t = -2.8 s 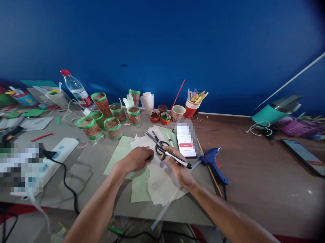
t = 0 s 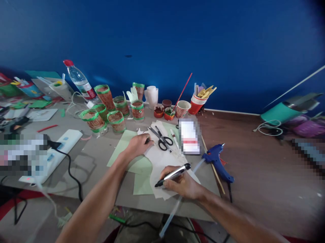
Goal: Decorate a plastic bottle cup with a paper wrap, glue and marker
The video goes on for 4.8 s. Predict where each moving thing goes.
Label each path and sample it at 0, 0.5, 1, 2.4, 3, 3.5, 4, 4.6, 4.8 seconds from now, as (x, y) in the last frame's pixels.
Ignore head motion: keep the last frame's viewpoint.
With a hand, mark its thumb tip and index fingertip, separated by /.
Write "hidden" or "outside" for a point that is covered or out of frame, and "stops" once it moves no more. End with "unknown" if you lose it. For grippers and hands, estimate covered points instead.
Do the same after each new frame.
right hand: (162, 183)/(161, 181) (164, 186)/(161, 186) (164, 187)/(161, 187) (167, 184)/(166, 182) (168, 185)/(167, 186) (168, 186)/(167, 188) (168, 185)/(168, 187) (170, 174)/(169, 175) (169, 174)/(169, 176)

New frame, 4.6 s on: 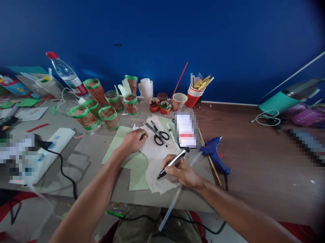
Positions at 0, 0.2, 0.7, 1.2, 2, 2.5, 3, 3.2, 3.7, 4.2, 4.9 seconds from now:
silver and black marker: (172, 164) (171, 165) (172, 165) (171, 164) (171, 164) (171, 165) (171, 164) (170, 164) (170, 164) (172, 161) (168, 157)
black marker cap: (142, 137) (141, 136) (133, 129) (130, 128) (135, 129) (139, 129) (140, 132) (141, 133) (137, 131) (132, 128) (142, 132)
left hand: (144, 136)/(148, 137) (142, 136)/(147, 137) (139, 127)/(139, 129) (134, 126)/(136, 118) (141, 130)/(140, 124) (143, 130)/(145, 127) (145, 132)/(145, 134) (146, 133)/(144, 135) (145, 133)/(145, 138) (130, 122)/(133, 118) (141, 126)/(141, 127)
right hand: (165, 169)/(165, 170) (164, 169)/(164, 171) (164, 170)/(164, 171) (164, 169)/(164, 170) (164, 169)/(163, 170) (164, 169)/(163, 170) (164, 169)/(163, 169) (164, 169)/(163, 169) (163, 169)/(163, 169) (168, 166)/(159, 156) (163, 160)/(158, 147)

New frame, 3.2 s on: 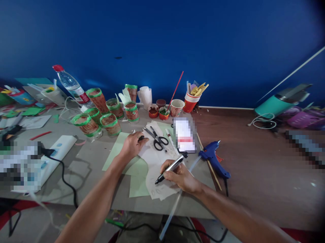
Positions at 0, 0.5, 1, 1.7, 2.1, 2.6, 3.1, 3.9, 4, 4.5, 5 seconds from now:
silver and black marker: (170, 169) (170, 169) (171, 166) (167, 162) (160, 160) (162, 161) (165, 167) (166, 160) (165, 160) (163, 158) (165, 153)
black marker cap: (141, 138) (137, 136) (132, 134) (141, 138) (143, 140) (151, 145) (154, 146) (154, 141) (152, 140) (154, 138) (160, 134)
left hand: (146, 138)/(144, 141) (145, 138)/(145, 144) (131, 128)/(133, 125) (141, 132)/(141, 133) (141, 132)/(142, 133) (151, 139)/(153, 138) (153, 142)/(154, 143) (151, 139)/(153, 140) (148, 137)/(154, 136) (142, 131)/(144, 131) (138, 133)/(140, 131)
right hand: (163, 174)/(163, 174) (163, 174)/(163, 174) (167, 171)/(159, 162) (162, 165)/(157, 153) (155, 163)/(149, 151) (156, 161)/(152, 144) (157, 165)/(151, 149) (158, 159)/(151, 145) (158, 159)/(150, 146) (157, 157)/(152, 144) (162, 152)/(158, 140)

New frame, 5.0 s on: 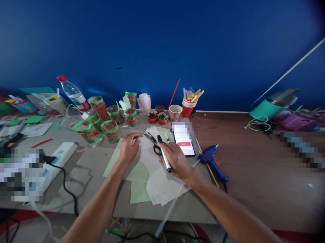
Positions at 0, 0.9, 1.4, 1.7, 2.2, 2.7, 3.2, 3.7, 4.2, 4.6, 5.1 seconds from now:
black marker cap: (159, 139) (160, 139) (159, 139) (159, 139) (159, 139) (158, 139) (158, 139) (160, 138) (164, 135) stops
white cut cardboard sheet: (157, 168) (157, 168) (157, 168) (157, 168) (157, 168) (156, 168) (156, 167) (157, 166) (152, 155) stops
left hand: (138, 138)/(140, 136) (137, 141)/(139, 135) (136, 138)/(135, 133) (135, 137)/(133, 134) (136, 138)/(135, 133) (133, 134)/(130, 131) (138, 137)/(138, 134) (144, 143)/(144, 136) (133, 136)/(134, 130) (129, 133)/(135, 129) (130, 132)/(135, 130)

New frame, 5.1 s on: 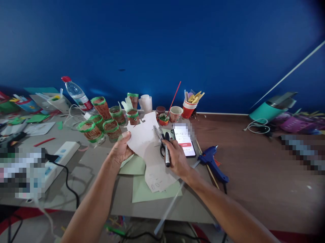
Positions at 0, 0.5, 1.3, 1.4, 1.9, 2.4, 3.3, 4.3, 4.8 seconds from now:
silver and black marker: (167, 153) (168, 151) (169, 152) (169, 154) (176, 149) (186, 143) (186, 144) (190, 143) (195, 141)
black marker cap: (167, 136) (169, 135) (167, 135) (166, 135) (168, 134) (176, 128) (177, 127) (182, 126) (187, 124)
white cut cardboard sheet: (153, 153) (154, 159) (149, 156) (148, 157) (154, 162) (161, 149) (164, 146) (166, 144) (168, 141)
light green paper sheet: (131, 162) (131, 162) (129, 163) (129, 164) (130, 168) (132, 159) (132, 149) (129, 148) (129, 149)
left hand: (132, 133)/(137, 130) (133, 135)/(135, 133) (126, 130)/(130, 128) (126, 130)/(129, 127) (128, 131)/(133, 129) (136, 148)/(148, 140) (142, 150)/(149, 148) (137, 148)/(149, 142) (139, 151)/(148, 142)
right hand: (168, 157)/(162, 141) (170, 157)/(164, 140) (166, 152)/(163, 140) (166, 152)/(162, 141) (166, 149)/(167, 136) (176, 143)/(178, 130) (177, 142)/(178, 131) (181, 141)/(182, 129) (184, 138)/(188, 125)

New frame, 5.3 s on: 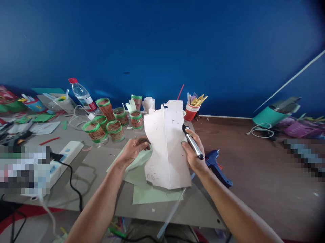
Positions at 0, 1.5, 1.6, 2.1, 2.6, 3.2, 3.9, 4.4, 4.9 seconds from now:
silver and black marker: (193, 144) (196, 144) (196, 144) (195, 145) (194, 145) (193, 145) (194, 144) (189, 146) (183, 148)
white cut cardboard sheet: (167, 146) (170, 144) (170, 144) (168, 145) (168, 145) (168, 145) (168, 145) (165, 149) (157, 151)
left hand: (149, 144)/(151, 142) (140, 138)/(139, 131) (139, 138)/(139, 132) (140, 137)/(140, 137) (137, 137)/(138, 133) (140, 137)/(140, 134) (150, 147)/(155, 148) unknown
right hand: (183, 142)/(186, 130) (185, 142)/(189, 129) (186, 142)/(189, 129) (184, 142)/(186, 131) (183, 143)/(185, 132) (183, 143)/(185, 132) (183, 142)/(186, 132) (181, 144)/(182, 133) (177, 146)/(177, 135)

